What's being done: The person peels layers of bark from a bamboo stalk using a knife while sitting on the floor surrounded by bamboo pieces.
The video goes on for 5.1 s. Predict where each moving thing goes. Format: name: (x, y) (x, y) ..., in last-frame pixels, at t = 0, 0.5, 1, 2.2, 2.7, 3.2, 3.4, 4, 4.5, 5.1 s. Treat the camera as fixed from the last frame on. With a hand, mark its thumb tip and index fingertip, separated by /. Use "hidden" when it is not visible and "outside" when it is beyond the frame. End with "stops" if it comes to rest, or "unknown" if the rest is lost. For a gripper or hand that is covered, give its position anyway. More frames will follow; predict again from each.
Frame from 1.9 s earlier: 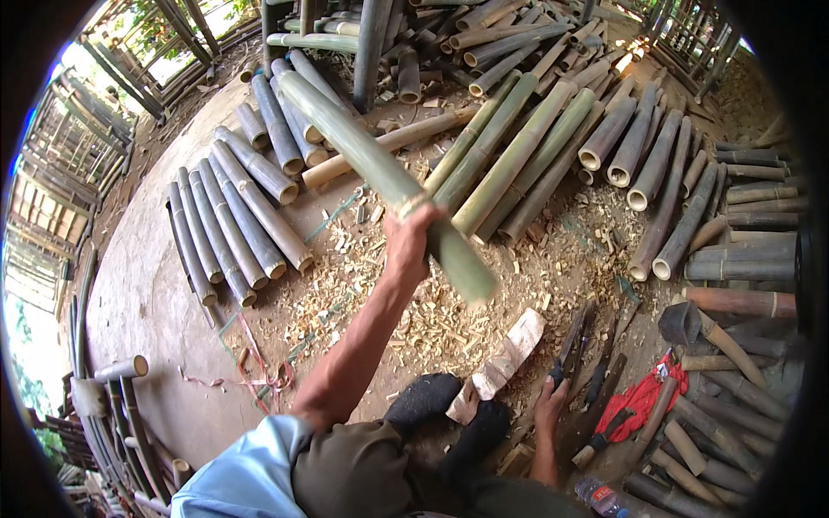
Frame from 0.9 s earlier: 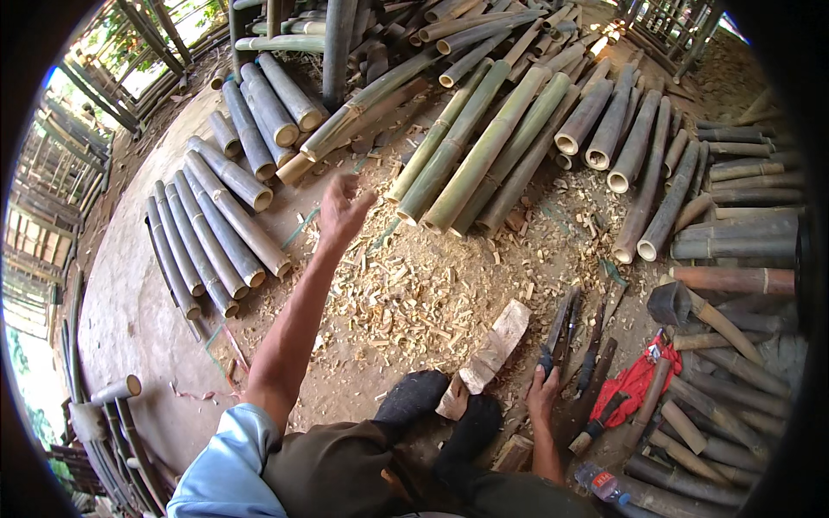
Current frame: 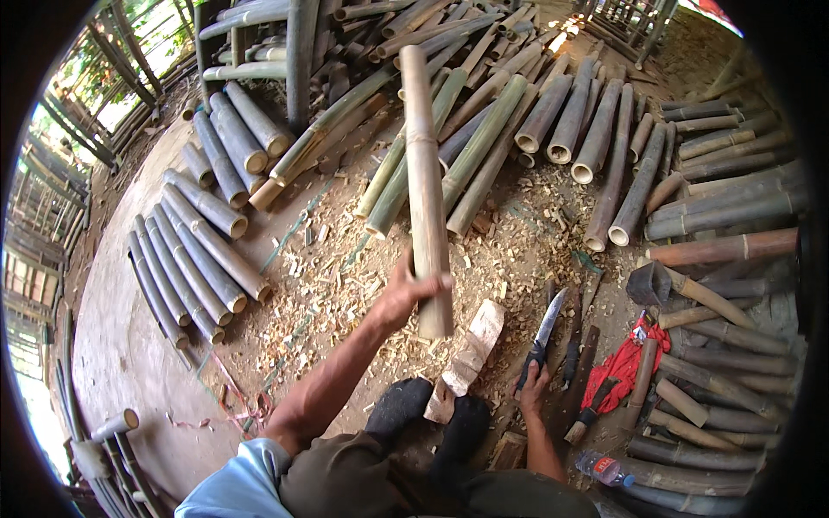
yellowish-tan bamboo tube: (425, 194) (351, 292) (393, 317) (373, 322) (374, 317) stops
large knife with black handle: (540, 341) (537, 344) (540, 345) (510, 367) (489, 359) (494, 360) (509, 366) (494, 364) (488, 355) (504, 359)
left hand: (449, 279)/(417, 240) (392, 300)/(371, 296) (384, 320)/(362, 317) (364, 328)/(377, 316) (379, 326)/(385, 318) (380, 329)/(386, 323) (380, 327)/(384, 320) (390, 323)/(387, 316) (387, 322)/(386, 314) (379, 337)/(389, 326)
right hand: (535, 359)/(529, 363) (534, 360)/(527, 363) (534, 360)/(528, 361) (509, 391)/(520, 383) (497, 388)/(510, 380) (506, 392)/(518, 385) (500, 395)/(515, 386) (503, 393)/(518, 385) (500, 384)/(516, 376) (508, 392)/(520, 380)

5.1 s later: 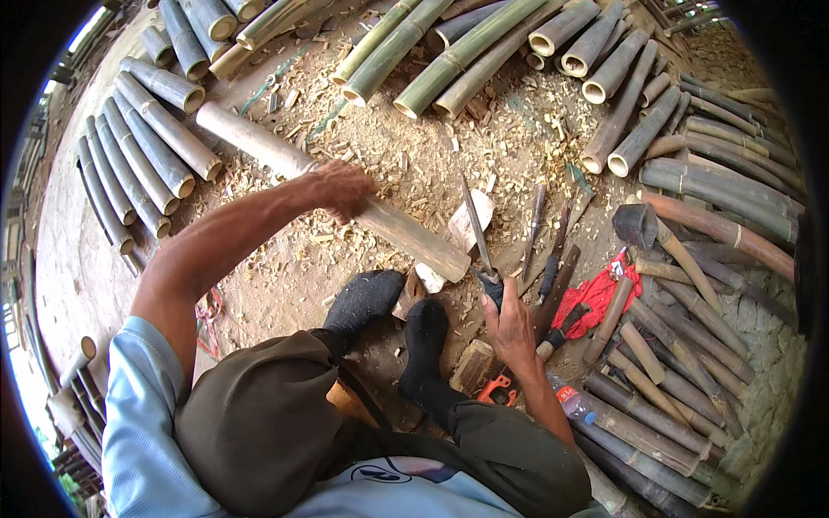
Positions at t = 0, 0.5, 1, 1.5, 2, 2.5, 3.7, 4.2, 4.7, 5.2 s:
yellowish-tan bamboo tube: (335, 189) (347, 181) (344, 182) (349, 179) (335, 179) (335, 184) (334, 180) (335, 178) (336, 182) (337, 185)
large knife with black handle: (484, 256) (474, 270) (482, 256) (492, 252) (467, 255) (456, 257) (461, 249) (464, 266) (482, 229) (458, 216)
left hand: (343, 216)/(355, 204) (361, 193)/(368, 186) (360, 197)/(366, 187) (371, 195)/(374, 180) (341, 206)/(357, 180) (338, 212)/(349, 193) (342, 206)/(351, 190) (351, 204)/(360, 188) (357, 205)/(366, 189) (338, 206)/(322, 194)
right hand: (485, 295)/(500, 283) (476, 300)/(491, 294) (488, 293)/(503, 287) (482, 300)/(503, 290) (468, 291)/(490, 281) (460, 299)/(479, 288) (464, 290)/(485, 283) (467, 296)/(485, 288) (483, 263)/(501, 253) (437, 258)/(466, 224)

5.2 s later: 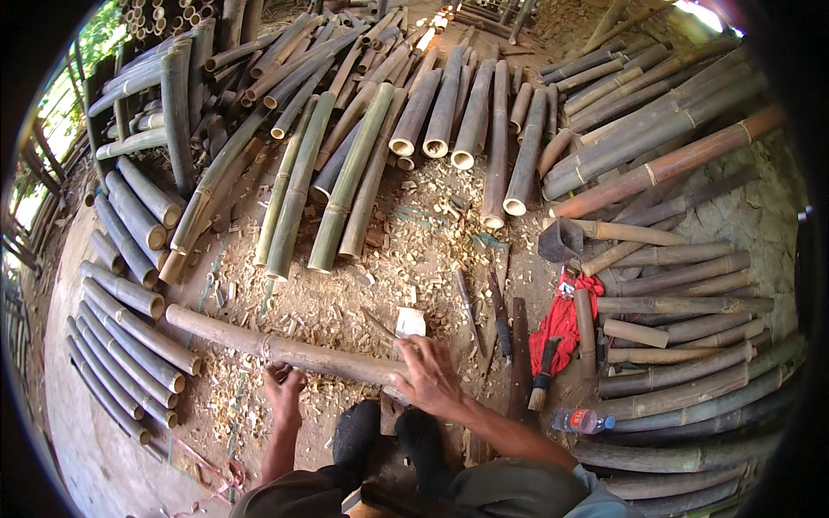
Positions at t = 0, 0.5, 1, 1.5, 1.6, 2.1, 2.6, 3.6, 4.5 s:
yellowish-tan bamboo tube: (291, 352) (288, 337) (431, 229) (538, 207) (532, 197) (541, 188) stops
green bamboo tube with scarred bark: (298, 184) (298, 184) (298, 184) (298, 184) (298, 184) (298, 184) (298, 184) (299, 306) (296, 313)
large knife with black handle: (392, 337) (411, 345) (413, 351) (413, 351) (413, 351) (413, 351) (413, 351) (421, 350) (453, 345)
left hand: (299, 368)/(284, 362) (294, 346)/(304, 332) (352, 297)/(358, 253) (315, 350)/(316, 335) (307, 353)/(307, 338) (320, 356)/(320, 344) (292, 279)/(268, 263) (301, 301)/(298, 297) (316, 332)/(327, 295)
right hand: (392, 377)/(400, 340) (416, 394)/(419, 350) (442, 375)/(446, 351) (527, 248)/(539, 249) (541, 228)/(547, 228) (528, 270)/(528, 268) (395, 286)/(398, 279) (421, 360)/(427, 333) (452, 371)/(461, 355)

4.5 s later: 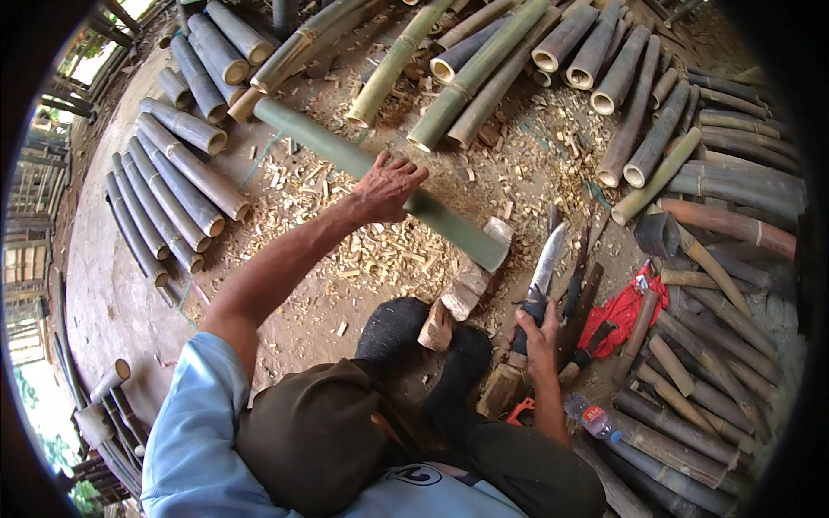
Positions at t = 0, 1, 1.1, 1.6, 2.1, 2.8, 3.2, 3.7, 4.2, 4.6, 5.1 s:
green bamboo tube with scarred bark: (382, 185) (367, 220) (366, 230) (366, 230) (361, 228) (365, 226) (365, 228) (359, 229) (362, 232) (361, 230) (369, 228)
large knife with black handle: (538, 287) (509, 295) (516, 297) (494, 294) (492, 283) (502, 295) (490, 288) (493, 286) (513, 303) (507, 299) (507, 306)
left hand: (395, 212)/(421, 179) (378, 252)/(397, 231) (377, 260)/(394, 238) (378, 250)/(389, 238) (375, 248)/(383, 236) (386, 247)/(392, 235) (391, 246)/(393, 234) (392, 246)/(393, 233) (392, 247)/(399, 228) (373, 267)/(388, 241) (394, 249)/(398, 236)
right hand: (518, 312)/(532, 299) (507, 330)/(520, 313) (511, 329)/(524, 311) (499, 323)/(513, 319) (495, 313)/(513, 300) (511, 316)/(525, 311) (504, 316)/(519, 307) (501, 319)/(517, 308) (510, 324)/(526, 315) (504, 321)/(521, 314) (515, 325)/(530, 317)

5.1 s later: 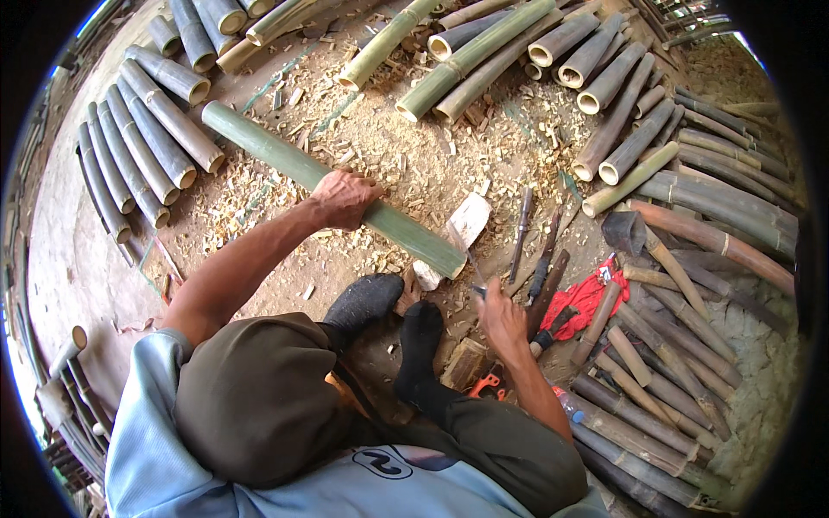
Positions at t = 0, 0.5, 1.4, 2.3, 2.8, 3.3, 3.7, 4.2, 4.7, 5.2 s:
large knife with black handle: (474, 275) (473, 273) (476, 253) (471, 253) (487, 271) (474, 272) (472, 271) (468, 271) (468, 256) (480, 251)
left hand: (360, 214)/(365, 202) (367, 208)/(366, 196) (349, 225)/(369, 197) (347, 208)/(359, 196) (356, 210)/(369, 195) (370, 203)/(380, 187) (366, 200)/(377, 181) (359, 212)/(375, 196) (364, 209)/(370, 196) (364, 208)/(368, 193)

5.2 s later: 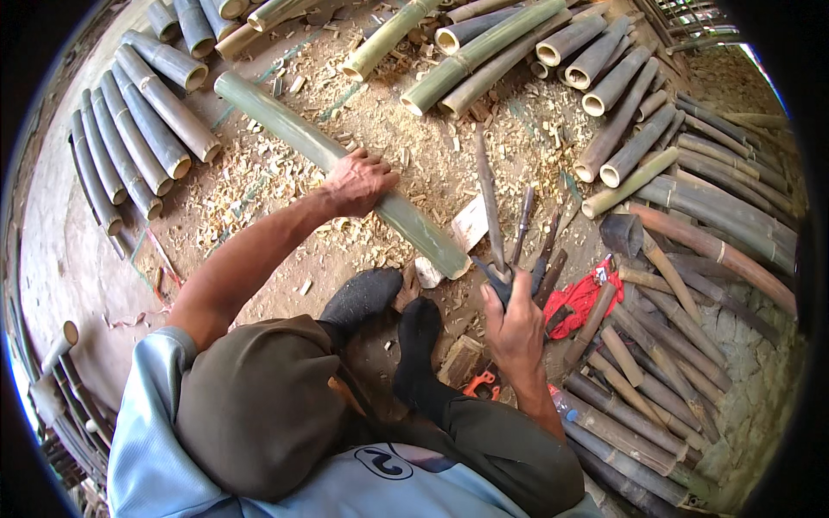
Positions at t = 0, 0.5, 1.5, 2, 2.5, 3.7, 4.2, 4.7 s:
green bamboo tube with scarred bark: (347, 176) (356, 174) (356, 175) (358, 175) (357, 177) (345, 100) (473, 153) (349, 168)
large knife with black handle: (497, 254) (509, 272) (484, 272) (488, 275) (488, 273) (475, 279) (506, 285) (499, 280)
left hand: (376, 200)/(381, 185) (389, 195)/(392, 182) (383, 201)/(390, 184) (386, 191)/(395, 178) (385, 198)/(397, 180) (330, 61)/(322, 53) (459, 167)/(493, 144) (350, 179)/(375, 166)
right hand: (485, 287)/(506, 282) (491, 298)/(510, 289) (485, 299)/(501, 293) (490, 302)/(506, 298) (489, 301)/(507, 301) (469, 293)/(467, 296) (493, 302)/(490, 304) (485, 306)/(490, 304)

